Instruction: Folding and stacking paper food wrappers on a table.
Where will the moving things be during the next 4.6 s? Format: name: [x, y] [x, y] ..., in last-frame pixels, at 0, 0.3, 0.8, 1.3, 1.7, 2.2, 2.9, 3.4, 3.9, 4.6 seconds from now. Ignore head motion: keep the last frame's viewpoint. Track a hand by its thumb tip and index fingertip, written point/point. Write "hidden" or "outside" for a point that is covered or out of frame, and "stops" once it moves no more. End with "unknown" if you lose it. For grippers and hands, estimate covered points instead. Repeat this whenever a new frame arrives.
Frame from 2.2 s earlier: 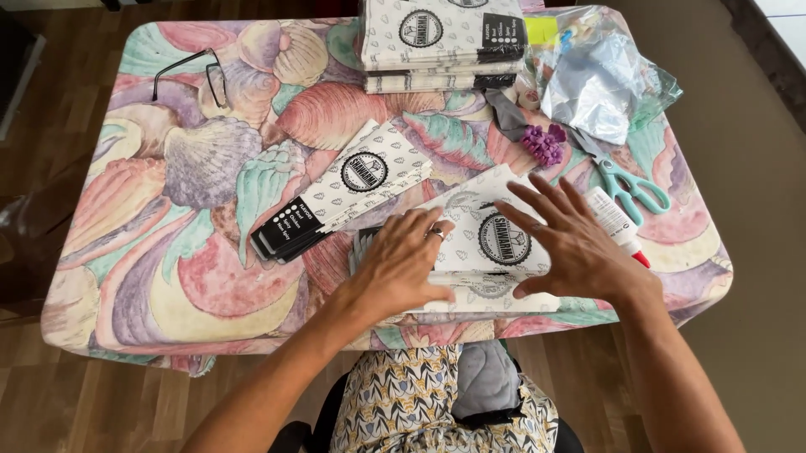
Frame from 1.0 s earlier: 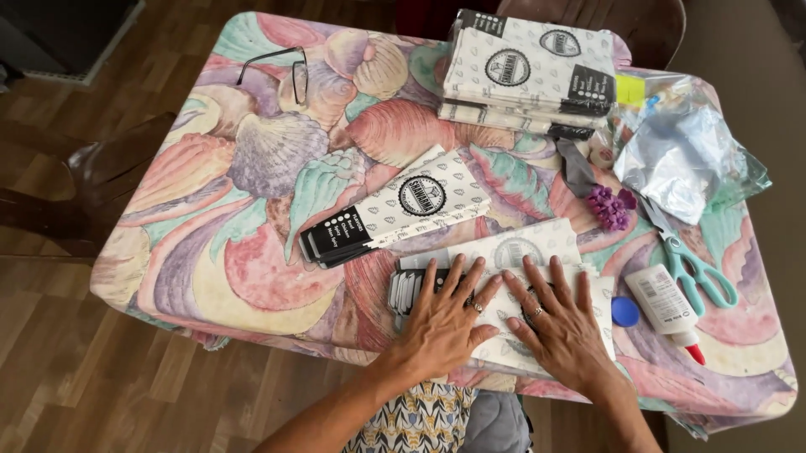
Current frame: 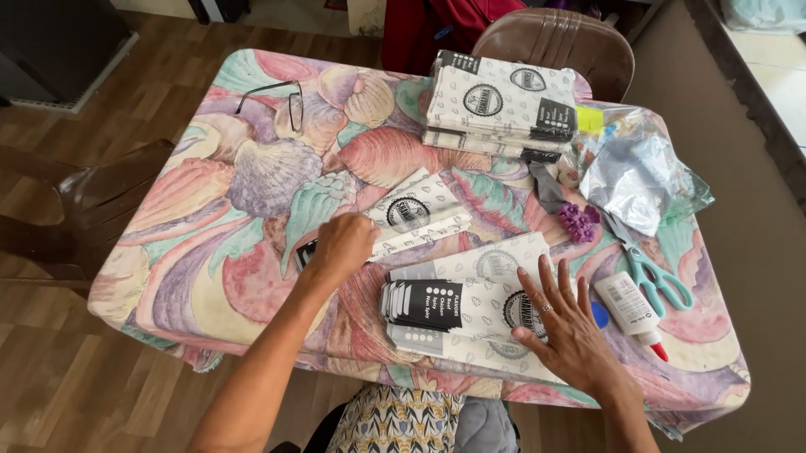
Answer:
small bunch of folded printed wrappers: [393, 223] [444, 211] [495, 360] [547, 359] outside [496, 399] [492, 401] outside [513, 393] [503, 409]
single printed paper wrapper: hidden hidden hidden hidden [512, 290] [494, 302] [494, 302] hidden hidden hidden
single printed paper wrapper: hidden hidden hidden hidden hidden hidden hidden [509, 287] [498, 304] [498, 304]
left hand: [371, 232]/[362, 249] [418, 226]/[413, 221] [502, 337]/[493, 325] [512, 332]/[503, 330] [486, 261]/[485, 256] [491, 375]/[495, 367] [499, 399]/[497, 383] [481, 265]/[478, 257] [515, 412]/[492, 381] [496, 404]/[476, 390]
right hand: [515, 331]/[522, 270] [543, 310]/[554, 254] [539, 341]/[548, 328] [564, 368]/[569, 364] outside [523, 408]/[522, 397] [521, 393]/[526, 378] outside [527, 411]/[532, 404] [525, 396]/[537, 395]

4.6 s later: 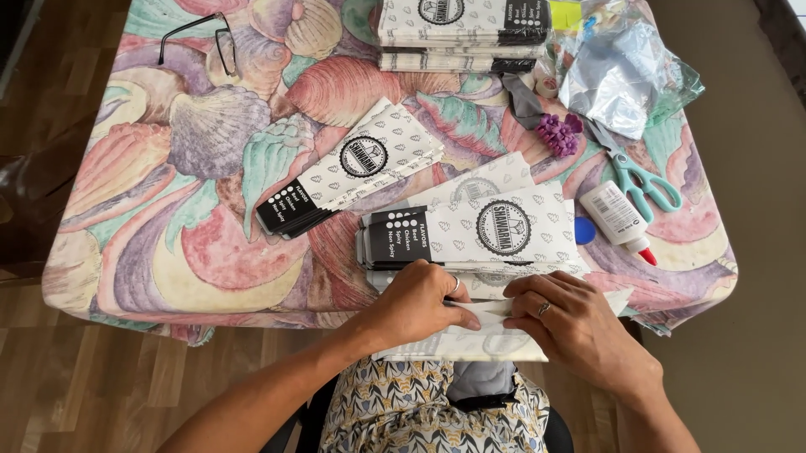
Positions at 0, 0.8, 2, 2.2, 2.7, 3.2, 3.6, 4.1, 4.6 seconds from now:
small bunch of folded printed wrappers: [485, 333] [489, 338] [472, 369] [469, 370] [455, 337] [474, 352] [489, 355] [471, 332] [459, 349]
single printed paper wrapper: hidden hidden hidden hidden [556, 337] [500, 207] [472, 231] [480, 228] [480, 228]
left hand: [480, 329]/[458, 319] [489, 319]/[491, 294] [482, 330]/[478, 340] [478, 335]/[482, 338] [448, 319]/[453, 316] [446, 342]/[420, 360] [463, 341]/[443, 353] [474, 336]/[472, 325] [474, 341]/[472, 331]
right hand: [505, 317]/[517, 315] [515, 307]/[511, 302] [513, 333]/[499, 319] [518, 337]/[496, 320] [640, 340]/[607, 312] [523, 204]/[509, 213] [492, 278]/[486, 259] [493, 330]/[495, 303] [496, 337]/[506, 326]

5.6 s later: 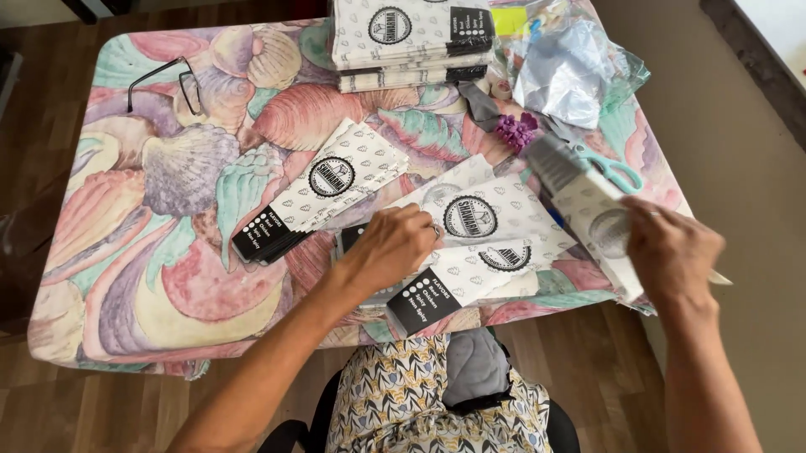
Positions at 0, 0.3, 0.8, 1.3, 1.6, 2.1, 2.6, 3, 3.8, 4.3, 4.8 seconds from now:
thick stack of folded printed wrappers: [453, 242] [453, 242] [453, 242] [453, 242] [453, 242] [453, 242] [453, 242] [453, 242] [433, 204] [469, 206] [485, 209]
single printed paper wrapper: [447, 224] [453, 228] [439, 246] [439, 246] [439, 246] [439, 246] [439, 246] [439, 246] hidden hidden hidden
left hand: [434, 244]/[417, 251] [461, 294]/[435, 212] [429, 275]/[430, 206] [420, 284]/[424, 200] [424, 287]/[422, 198] [427, 266]/[416, 220] [370, 265]/[338, 223] [388, 267]/[336, 225] [405, 250]/[358, 173] [435, 257]/[393, 176] [447, 244]/[431, 195]
right hand: [643, 201]/[621, 200] [550, 249]/[562, 209] [471, 286]/[483, 209] [494, 274]/[448, 197] [485, 273]/[448, 199] [437, 249]/[428, 206] [458, 241]/[438, 204] [469, 246]/[461, 229] [460, 236]/[464, 188] [442, 253]/[454, 224] [459, 238]/[468, 221]

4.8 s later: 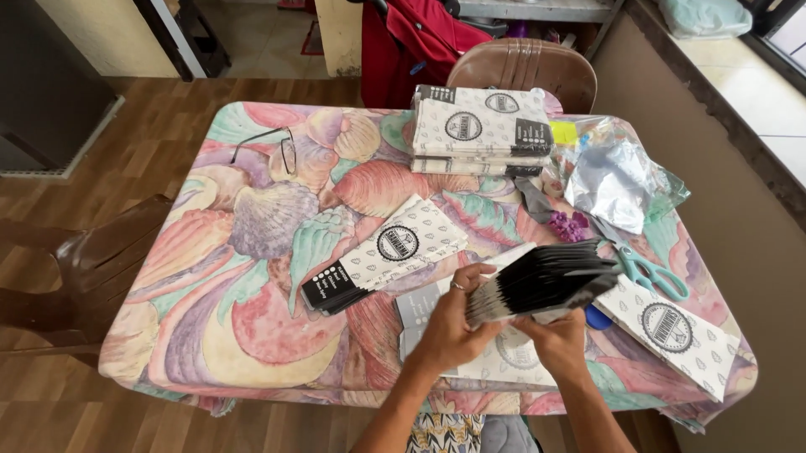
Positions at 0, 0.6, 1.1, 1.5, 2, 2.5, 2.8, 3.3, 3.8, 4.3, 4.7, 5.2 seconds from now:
thick stack of folded printed wrappers: [539, 292] [492, 315] [490, 251] [482, 201] [470, 195] stops
small bunch of folded printed wrappers: [655, 321] [655, 321] [655, 321] [655, 321] [655, 321] [655, 321] [634, 308] [641, 302] [496, 347] [490, 352] [491, 351] [577, 418]
left hand: [506, 320]/[495, 273] [472, 323]/[463, 305] [456, 233]/[430, 220] [433, 190]/[417, 190] [432, 183]/[391, 170] [464, 372]/[456, 338] [482, 391]/[473, 364] [490, 387]/[485, 351] [466, 365]/[460, 366] [467, 341]/[462, 343] [470, 337]/[463, 339] [446, 285]/[440, 279]
right hand: [508, 315]/[518, 300] [497, 334]/[507, 332] [523, 256]/[513, 235] [500, 193]/[493, 173] [488, 228]/[484, 188] [526, 330]/[526, 302] [634, 337]/[647, 301] [648, 346]/[660, 283] [521, 381]/[495, 320] [500, 356]/[493, 336] [498, 337]/[496, 336] outside/[593, 448]

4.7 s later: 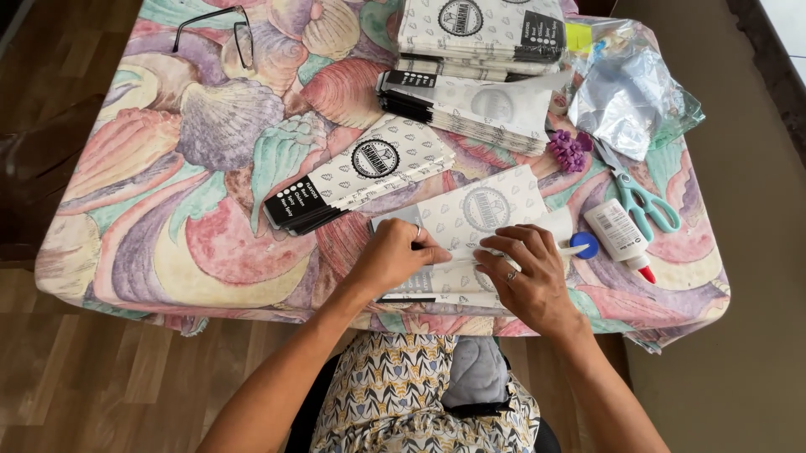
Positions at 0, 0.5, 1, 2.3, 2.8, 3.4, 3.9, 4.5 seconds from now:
small bunch of folded printed wrappers: [469, 274] [551, 342] [601, 260] [509, 305] [578, 396] [546, 359] [522, 325] [494, 313]
single printed paper wrapper: hidden [465, 230] [473, 258] hidden hidden hidden hidden hidden
single printed paper wrapper: hidden hidden hidden [491, 225] [475, 245] [479, 228] stops
left hand: [448, 259]/[440, 261] [426, 204]/[420, 197] [438, 289]/[457, 268] [454, 222]/[445, 221] [443, 245]/[443, 244] [436, 241]/[449, 239] [465, 267]/[458, 251] [480, 286]/[472, 285]
right hand: [478, 260]/[476, 259] [585, 423]/[568, 373] [696, 264]/[706, 278] [518, 327]/[527, 323] [643, 428]/[636, 413] [587, 379]/[586, 370] [566, 337]/[565, 329] [505, 298]/[498, 280]

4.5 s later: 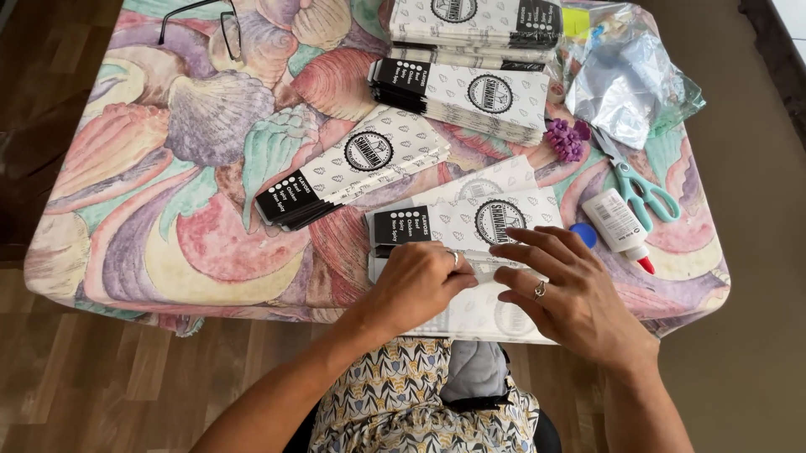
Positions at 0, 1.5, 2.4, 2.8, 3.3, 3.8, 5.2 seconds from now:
small bunch of folded printed wrappers: [485, 308] [520, 404] [522, 298] [529, 330] [548, 342] [538, 332] [481, 310]
single printed paper wrapper: hidden [472, 178] [486, 44] [488, 151] [494, 159] [469, 226] [470, 229]
left hand: [473, 280]/[465, 279] [448, 145]/[454, 136] [399, 29]/[401, 20] [462, 142]/[464, 141] [446, 188]/[456, 176] [445, 194]/[443, 199] [473, 301]/[461, 289]
right hand: [497, 292]/[489, 274] outside/[528, 386] [508, 253]/[465, 226] [522, 317]/[466, 273] [583, 339]/[546, 312] [568, 333]/[535, 311] [500, 304]/[502, 281]

